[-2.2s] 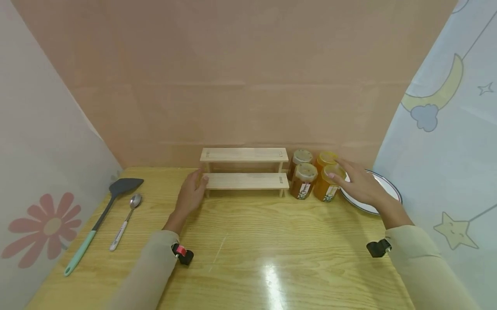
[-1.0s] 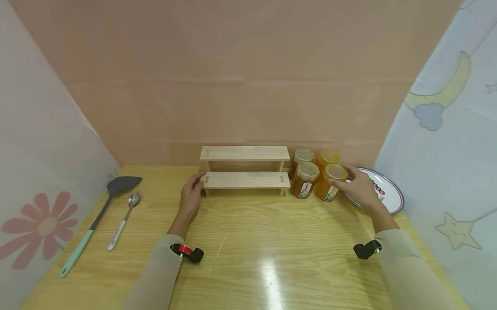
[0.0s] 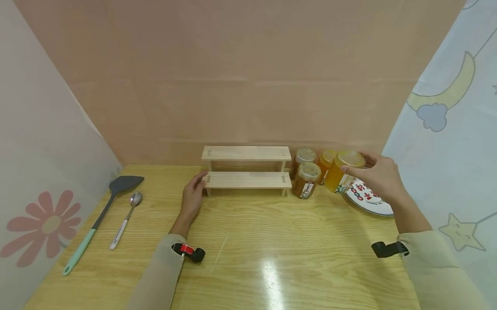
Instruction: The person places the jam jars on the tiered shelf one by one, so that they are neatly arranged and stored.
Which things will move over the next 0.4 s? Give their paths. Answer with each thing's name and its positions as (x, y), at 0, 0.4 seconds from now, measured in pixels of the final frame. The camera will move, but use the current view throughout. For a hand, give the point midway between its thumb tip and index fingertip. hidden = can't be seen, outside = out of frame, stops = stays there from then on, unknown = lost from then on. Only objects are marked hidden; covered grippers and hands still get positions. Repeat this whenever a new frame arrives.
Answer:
yellow jam jar: (344, 172) (332, 159)
right hand: (353, 160) (340, 145)

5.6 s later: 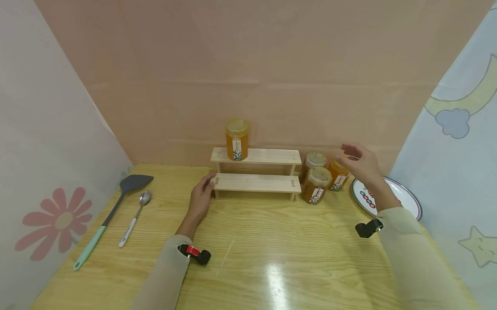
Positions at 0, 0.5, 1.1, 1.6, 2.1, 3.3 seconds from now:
yellow jam jar: (337, 175) (337, 175) (339, 172) (340, 173) (347, 168) (336, 145)
right hand: (345, 150) (354, 159) (350, 162) (350, 163) (356, 156) (346, 132)

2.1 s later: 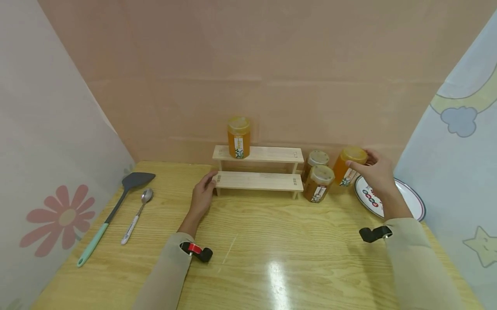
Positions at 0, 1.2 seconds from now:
yellow jam jar: (349, 166) (339, 143)
right hand: (359, 155) (349, 130)

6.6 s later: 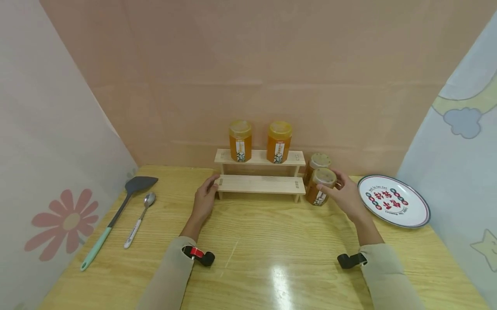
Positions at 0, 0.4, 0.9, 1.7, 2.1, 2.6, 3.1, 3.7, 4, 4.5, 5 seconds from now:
dark amber jam jar: (321, 187) (321, 187) (322, 188) (326, 185) (317, 183) (298, 177) (279, 177) (273, 176) (272, 176) (263, 175) (251, 174)
right hand: (330, 177) (329, 178) (331, 178) (337, 175) (326, 172) (304, 167) (283, 169) (280, 167) (281, 168) (270, 168) (257, 166)

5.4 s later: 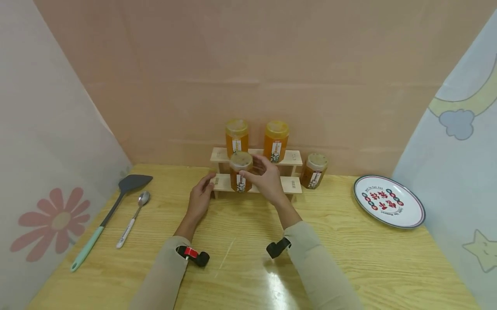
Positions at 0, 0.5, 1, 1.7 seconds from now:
right hand: (248, 164) (244, 162) (242, 161) (267, 159)

